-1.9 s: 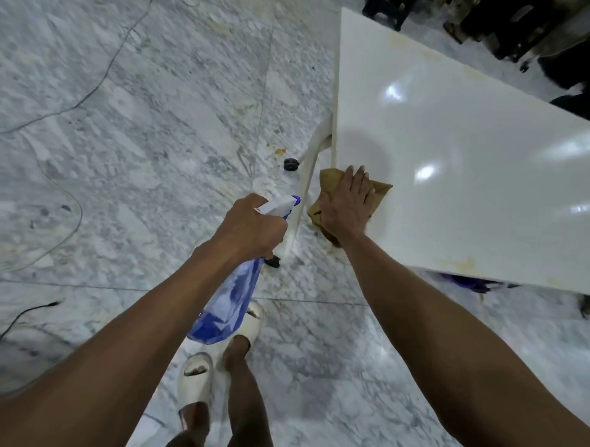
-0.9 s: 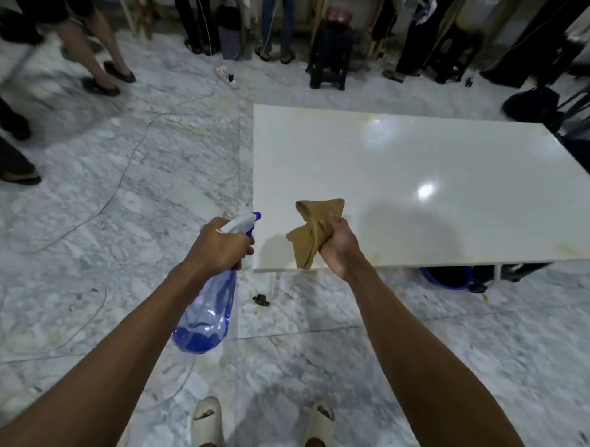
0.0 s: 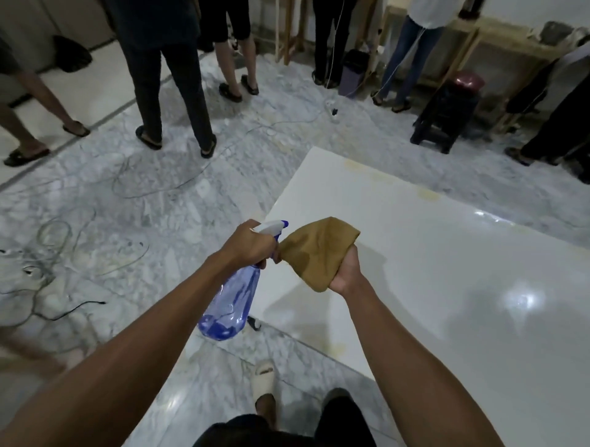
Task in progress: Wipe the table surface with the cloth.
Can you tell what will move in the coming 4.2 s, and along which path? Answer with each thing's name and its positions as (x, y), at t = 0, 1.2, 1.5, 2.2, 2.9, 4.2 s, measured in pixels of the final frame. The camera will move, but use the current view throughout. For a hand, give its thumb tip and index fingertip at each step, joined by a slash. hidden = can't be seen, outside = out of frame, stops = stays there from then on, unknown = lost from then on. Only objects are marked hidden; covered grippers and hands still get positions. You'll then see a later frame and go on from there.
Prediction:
blue spray bottle: (238, 286) outside outside (257, 439) outside outside
brown cloth: (320, 251) (310, 368) (284, 279) (231, 294) (291, 323) (501, 425)
left hand: (280, 236)/(270, 256) (281, 414)/(288, 431) (249, 398)/(259, 408) (235, 382)/(242, 383) (321, 441)/(313, 437) outside
right hand: (331, 232)/(310, 237) (302, 340)/(289, 365) (276, 255)/(274, 273) (229, 303)/(217, 286) (293, 339)/(278, 319) outside/(483, 422)

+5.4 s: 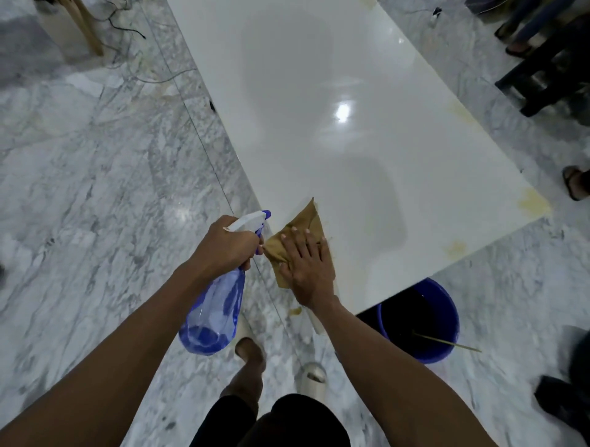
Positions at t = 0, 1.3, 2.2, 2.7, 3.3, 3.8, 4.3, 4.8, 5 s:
blue spray bottle: (222, 289) (275, 407) (35, 38) outside outside outside outside outside (103, 3)
brown cloth: (299, 245) (376, 310) (166, 4) outside outside outside outside outside outside
left hand: (248, 246)/(262, 243) (312, 322)/(321, 345) outside outside outside outside outside outside outside
right hand: (283, 261)/(287, 236) (402, 295)/(380, 296) outside outside outside outside outside outside outside

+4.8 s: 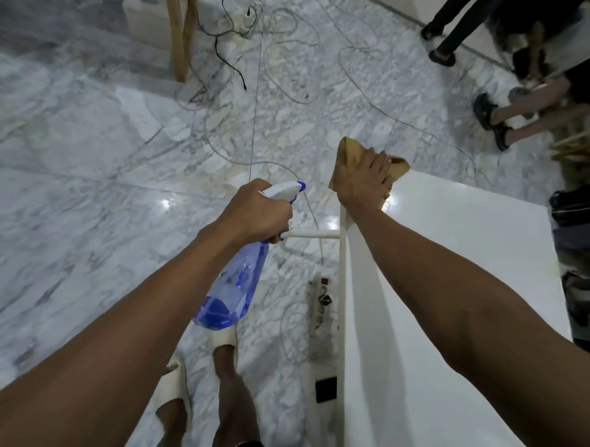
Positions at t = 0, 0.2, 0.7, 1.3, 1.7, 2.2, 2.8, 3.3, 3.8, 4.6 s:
blue spray bottle: (242, 265) (246, 289) (247, 359) outside outside outside outside outside hidden hidden
brown cloth: (363, 170) (363, 182) (363, 244) (365, 391) outside outside outside outside outside hidden
left hand: (281, 215)/(282, 217) (284, 236)/(296, 228) (294, 302)/(294, 303) outside outside outside outside outside unknown
right hand: (342, 164)/(374, 152) (341, 179)/(374, 164) (342, 244)/(376, 224) (340, 396)/(381, 368) outside outside outside outside outside unknown

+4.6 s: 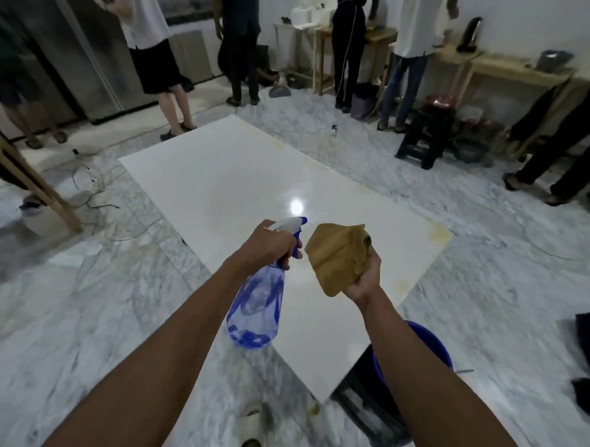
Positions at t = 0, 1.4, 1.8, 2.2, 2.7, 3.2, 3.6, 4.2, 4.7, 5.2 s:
blue spray bottle: (262, 288) (380, 224) (372, 234) (370, 236) (351, 252) (302, 296) (258, 331) (236, 415) (309, 396) (383, 316)
brown cloth: (338, 255) (455, 213) (430, 225) (430, 231) (424, 244) (384, 291) (352, 327) (316, 396) (431, 392) (477, 327)
left hand: (286, 250)/(295, 249) (410, 202)/(406, 209) (400, 215)/(395, 225) (398, 218)/(396, 227) (382, 233)/(380, 241) (337, 278)/(339, 283) (299, 309)/(298, 318) (286, 388)/(290, 389) (378, 369)/(375, 390) (444, 304)/(444, 312)
right hand: (360, 238)/(336, 236) (466, 202)/(467, 211) (425, 223)/(430, 219) (425, 229)/(432, 224) (409, 249)/(417, 241) (367, 295)/(377, 286) (330, 333)/(342, 323) (323, 389)/(316, 389) (472, 402)/(439, 372) (500, 326)/(475, 312)

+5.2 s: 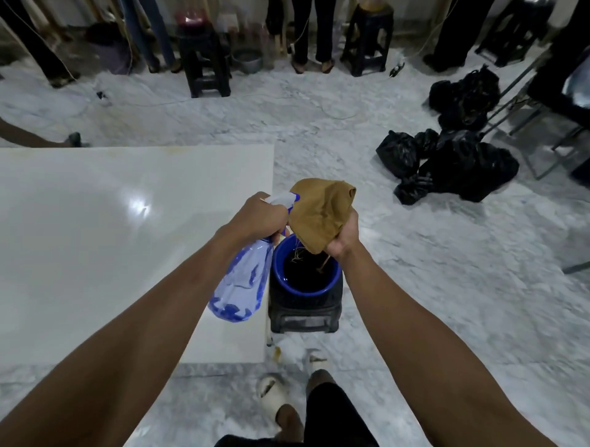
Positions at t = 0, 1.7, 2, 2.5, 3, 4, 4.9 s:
blue spray bottle: (249, 263) (252, 178) (252, 181) (249, 238) (238, 311) (249, 443) (301, 337)
brown cloth: (321, 211) hidden (269, 158) (266, 191) (257, 243) (256, 336) (355, 251)
left hand: (285, 215)/(289, 220) (266, 155)/(266, 159) (264, 160)/(266, 164) (260, 207)/(259, 214) (245, 275)/(251, 271) (250, 386)/(260, 385) (311, 278)/(307, 264)

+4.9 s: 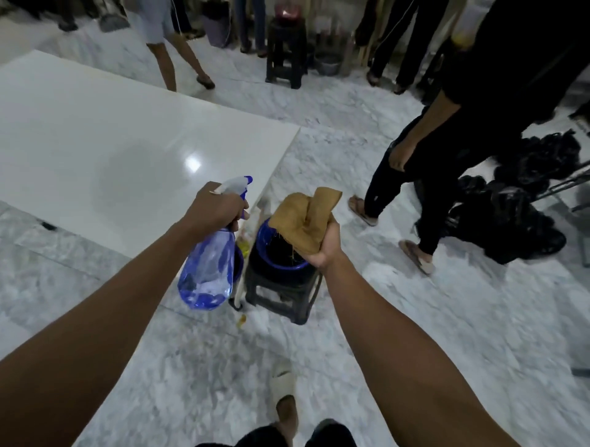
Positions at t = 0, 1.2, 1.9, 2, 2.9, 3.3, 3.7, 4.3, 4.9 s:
blue spray bottle: (213, 249) (316, 75) (228, 15) (214, 9) outside outside (36, 11) (37, 29) (55, 37)
brown cloth: (304, 218) (331, 60) (232, 5) outside outside (43, 3) (47, 24) (26, 61) (41, 60)
left hand: (237, 205)/(246, 200) (320, 41)/(319, 49) outside outside outside outside (14, 1)/(18, 3) (14, 18)/(24, 33) (32, 24)/(42, 39)
right hand: (317, 210)/(295, 213) (333, 51)/(326, 55) outside/(227, 2) outside outside outside/(33, 2) (43, 22)/(44, 22) (25, 59)/(22, 64) (46, 62)/(38, 68)

